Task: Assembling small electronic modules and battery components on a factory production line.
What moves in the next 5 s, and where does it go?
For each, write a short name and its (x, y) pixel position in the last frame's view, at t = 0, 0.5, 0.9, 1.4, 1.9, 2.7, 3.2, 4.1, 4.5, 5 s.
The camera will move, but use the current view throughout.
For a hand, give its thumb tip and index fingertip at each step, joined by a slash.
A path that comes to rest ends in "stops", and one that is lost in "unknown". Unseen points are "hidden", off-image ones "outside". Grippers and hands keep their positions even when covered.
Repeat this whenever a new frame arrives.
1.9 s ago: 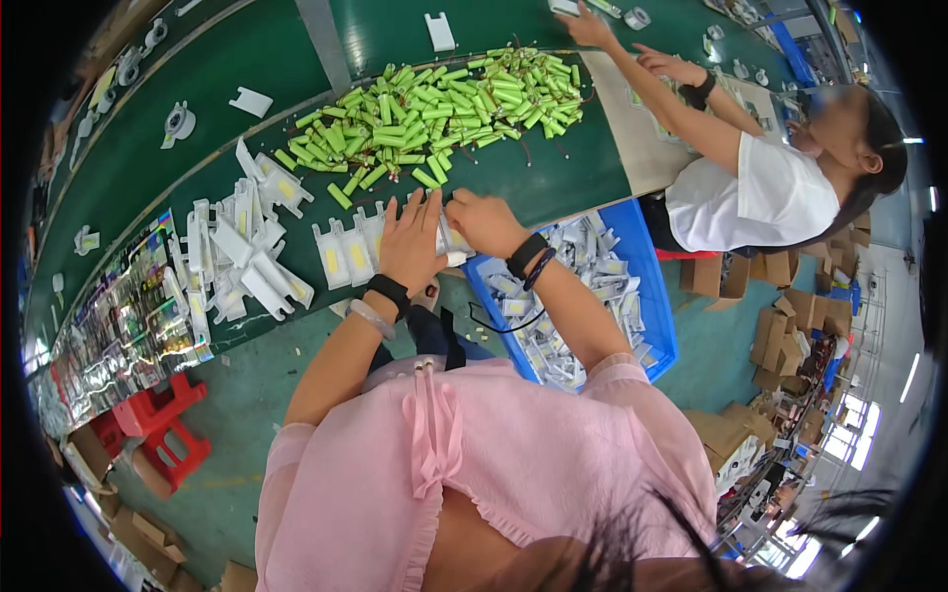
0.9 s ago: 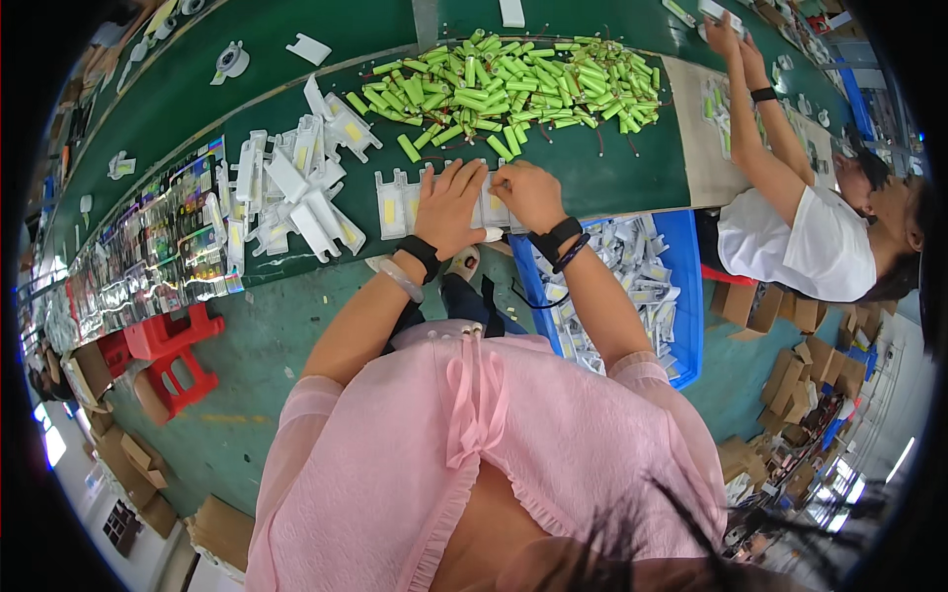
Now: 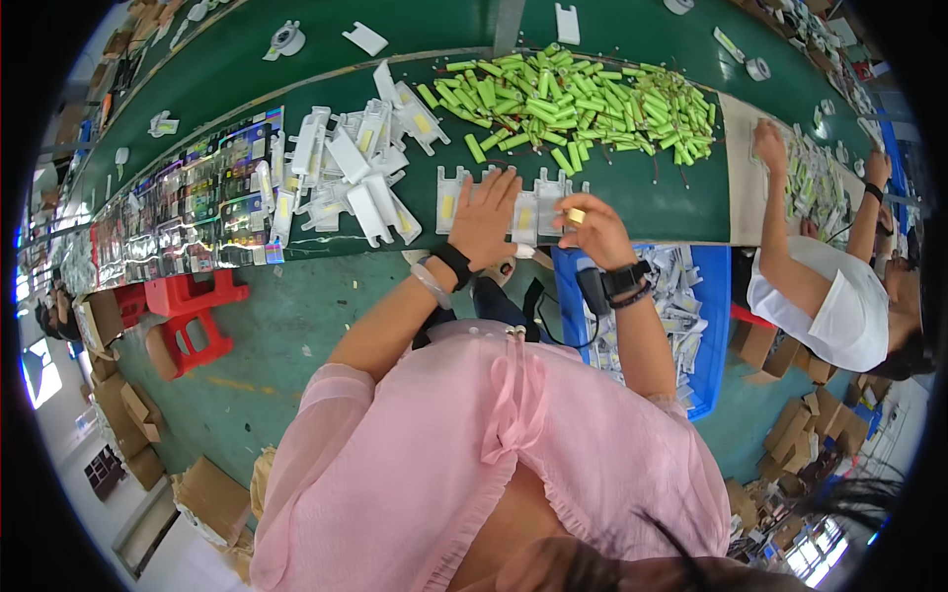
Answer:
white plastic housing: (447, 203) (447, 203) (447, 203) hidden hidden hidden hidden hidden hidden (474, 208)
bunch of yellow backing strips: (575, 216) (567, 218) (560, 219) (552, 221) hidden hidden (534, 206) (528, 224) (524, 233) (458, 194)
left hand: (516, 246)/(517, 181) (513, 245)/(517, 179) (513, 244)/(517, 179) (488, 235)/(491, 173) (491, 235)/(497, 175) (494, 232)/(496, 173) (470, 235)/(468, 171) unknown
right hand: (578, 214)/(564, 201) (524, 206)/(531, 204) (532, 226)/(535, 222) (542, 190)/(529, 189) (502, 194)/(507, 192) (508, 199)/(511, 196) (527, 196)/(512, 193) (481, 198)/(483, 193) (521, 216)/(513, 210) (464, 185)/(458, 189)

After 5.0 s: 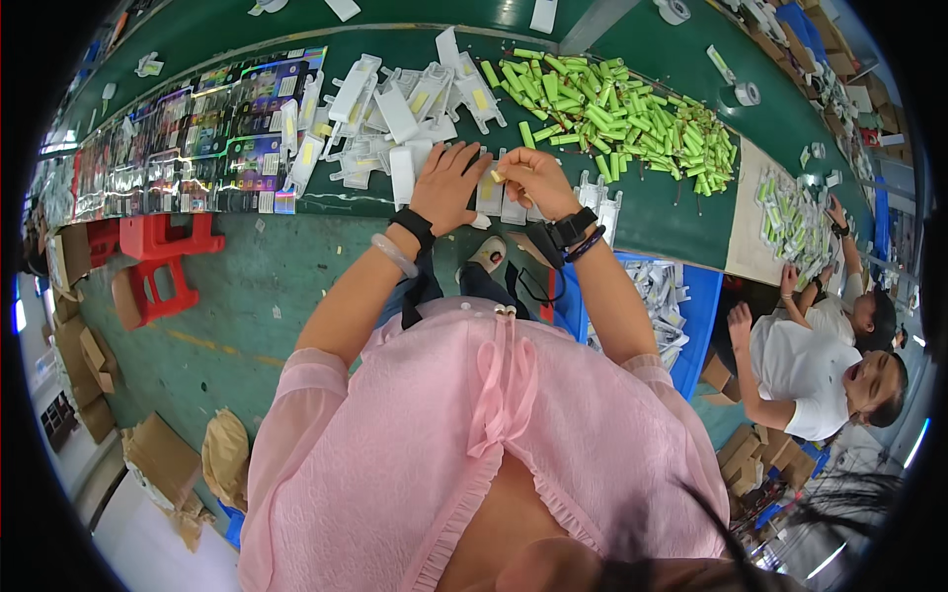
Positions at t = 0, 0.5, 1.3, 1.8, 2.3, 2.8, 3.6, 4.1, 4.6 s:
white plastic housing: (489, 192) (492, 192) (494, 200) (494, 200) (494, 200) (494, 200) (518, 213) (530, 214) (562, 222)
white plastic housing: (514, 200) (514, 200) (514, 200) (514, 200) (514, 200) (514, 200) (514, 200) (514, 200) (563, 218)
white plastic housing: (543, 196) (543, 196) (543, 196) (543, 196) (543, 196) (543, 196) (543, 196) (543, 196) (632, 224)
white plastic housing: (567, 217) (567, 217) (567, 217) (567, 217) (567, 217) (567, 217) (567, 217) (567, 217) (655, 220)
white plastic housing: (609, 218) (609, 218) (609, 218) (609, 218) (609, 218) (609, 218) (647, 219) (640, 210) (650, 219)
bunch of yellow backing strips: (498, 176) (502, 201) (508, 240) (551, 253) (620, 279) (616, 282) hidden hidden hidden
left hand: (472, 214)/(488, 157) (471, 215)/(490, 157) (475, 217)/(488, 159) (495, 233)/(516, 178) (525, 239)/(535, 180) (550, 242)/(562, 170) (561, 248)/(569, 175) (563, 246)/(567, 176) (587, 251)/(600, 190)
right hand: (506, 168)/(498, 172) (505, 170)/(505, 179) (519, 232)/(523, 233) (563, 253)/(564, 255) (621, 269)/(619, 271) (626, 253)/(610, 273) (656, 246)/(646, 257) (661, 224)/(663, 225) (654, 239)/(661, 233)

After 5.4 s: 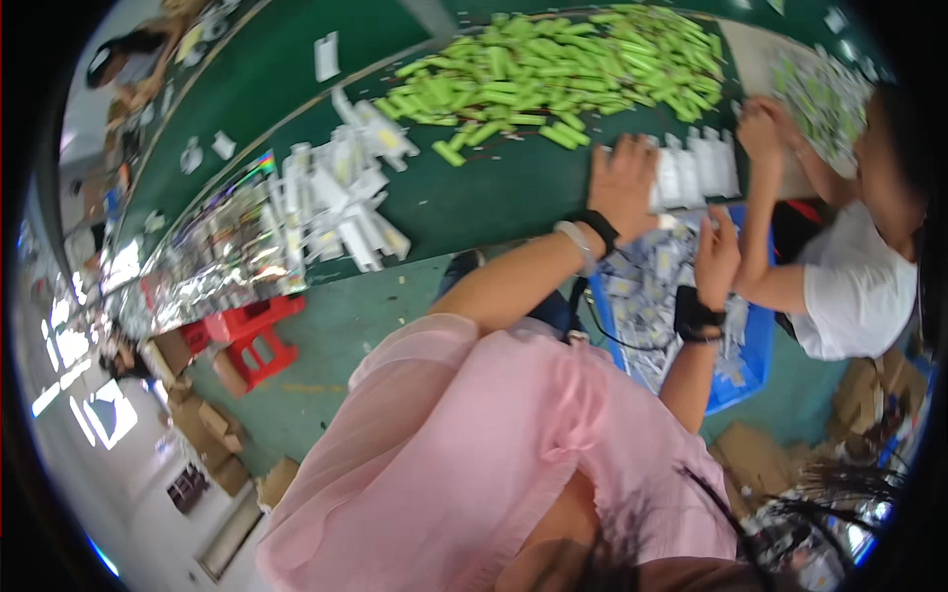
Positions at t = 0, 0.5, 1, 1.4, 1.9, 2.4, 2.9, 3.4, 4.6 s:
white plastic housing: (594, 190) (623, 180) stops
white plastic housing: (615, 183) (646, 178) stops
white plastic housing: hidden hidden hidden (457, 196) (430, 209) (400, 210) (434, 224) hidden hidden
white plastic housing: hidden hidden (429, 156) (438, 146) (438, 146) (442, 162) (469, 204) (490, 207) hidden
white plastic housing: hidden (364, 222) (476, 173) (524, 169) (516, 175) (507, 194) (534, 199) stops
white plastic housing: hidden (376, 241) (432, 224) (503, 206) (493, 211) (493, 211) (512, 196) (527, 204) (566, 189)
left hand: (655, 218)/(652, 150) (391, 239)/(348, 216) (461, 213)/(451, 169) (467, 212)/(450, 176) (462, 246)/(466, 232) (464, 227)/(457, 193) (462, 257)/(467, 234) (494, 247)/(483, 186) (535, 227)/(529, 164)
right hand: (705, 221)/(712, 209) (467, 236)/(475, 235) (495, 209)/(509, 208) (564, 192)/(573, 182) (531, 171)/(519, 154) (496, 207)/(523, 216) (540, 212)/(554, 197) (557, 195)/(562, 188) (562, 186)/(564, 182)

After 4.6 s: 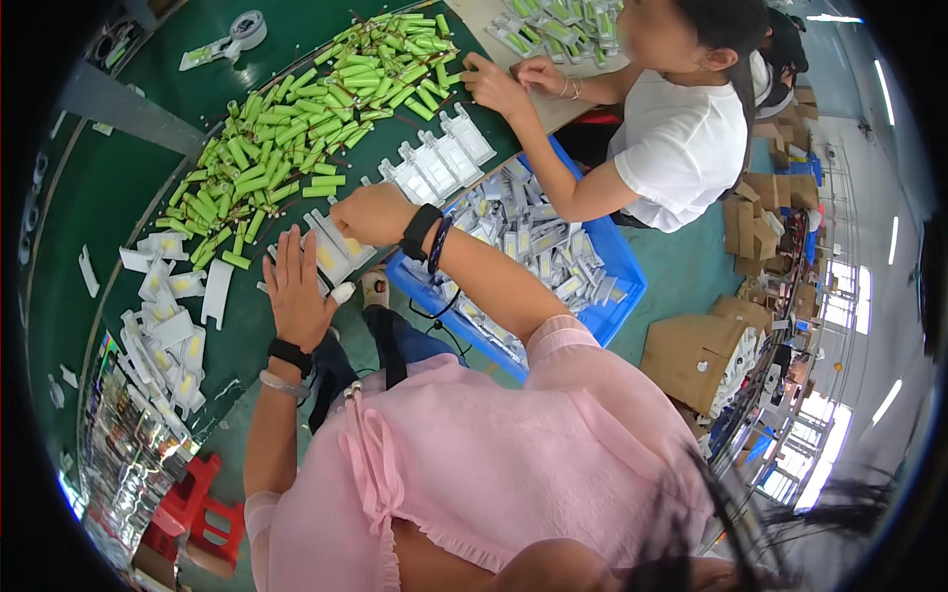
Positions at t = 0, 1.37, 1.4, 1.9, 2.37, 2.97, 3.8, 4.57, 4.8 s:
bunch of yellow backing strips: hidden (375, 239) (371, 239) hidden hidden (389, 283) (336, 245) (338, 273) (339, 281)
left hand: (344, 284)/(307, 232) (344, 289)/(301, 227) (345, 289)/(301, 227) (347, 287)/(293, 227) (346, 287)/(295, 228) (351, 291)/(293, 232) (336, 294)/(286, 242) stops
right hand: (349, 233)/(349, 228) (374, 234)/(355, 245) (369, 231)/(352, 244) (324, 251)/(324, 248) (326, 252)/(330, 248) (385, 280)/(372, 288) (316, 226)/(318, 251) (312, 262)/(313, 257) (336, 283)/(340, 282)

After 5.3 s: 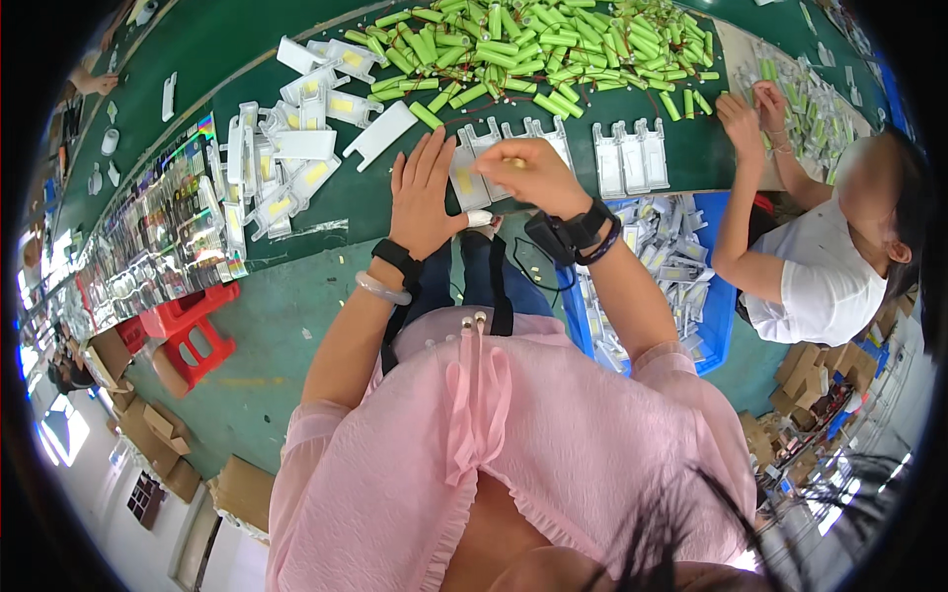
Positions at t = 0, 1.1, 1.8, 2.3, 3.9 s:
white plastic housing: (467, 181) (483, 180) (585, 175) (596, 166) (596, 166)
white plastic housing: (492, 163) (510, 164) (607, 163) (620, 158) (620, 158)
white plastic housing: hidden (539, 162) (632, 164) (643, 159) (643, 159)
white plastic housing: (552, 147) (570, 163) (655, 164) (664, 160) (664, 160)
bunch of yellow backing strips: (517, 163) (506, 271) (538, 262) (523, 263) hidden
left hand: (468, 212)/(451, 136) (492, 218)/(466, 139) (576, 208)/(578, 133) (560, 189)/(560, 128) (371, 186)/(396, 158)
right hand: (488, 170)/(475, 169) (510, 264)/(514, 266) (543, 259)/(543, 262) (521, 258)/(516, 261) (475, 215)/(475, 200)

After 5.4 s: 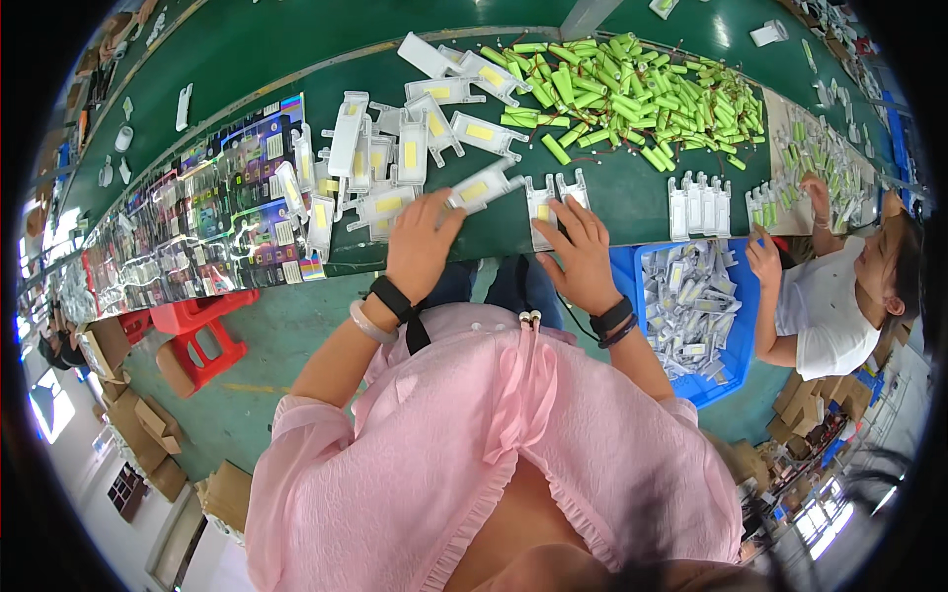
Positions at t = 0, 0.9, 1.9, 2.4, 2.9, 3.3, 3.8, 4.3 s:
white plastic housing: (575, 201) (588, 206) (588, 206) (586, 207) (594, 214) (588, 210) (598, 208) hidden
white plastic housing: (542, 215) (553, 186) (558, 196) (560, 200) (572, 208) stops
white plastic housing: (480, 188) (489, 210) (514, 193) (521, 197) hidden hidden hidden hidden
white plastic housing: hidden (444, 225) (476, 234) (497, 229) (511, 199) (507, 206) hidden hidden
left hand: (447, 230)/(457, 208) (452, 257)/(468, 227) (470, 257)/(476, 226) (489, 246)/(507, 212) (561, 249)/(582, 187) (570, 236)/(590, 170) (546, 232)/(564, 161) (547, 230)/(566, 164)
right hand: (545, 257)/(538, 224) (518, 218)/(511, 198) (530, 192)/(527, 173) (584, 228)/(586, 200) (603, 210)/(604, 202) (597, 222)/(599, 216) (611, 214)/(594, 199) (570, 194)/(577, 192)

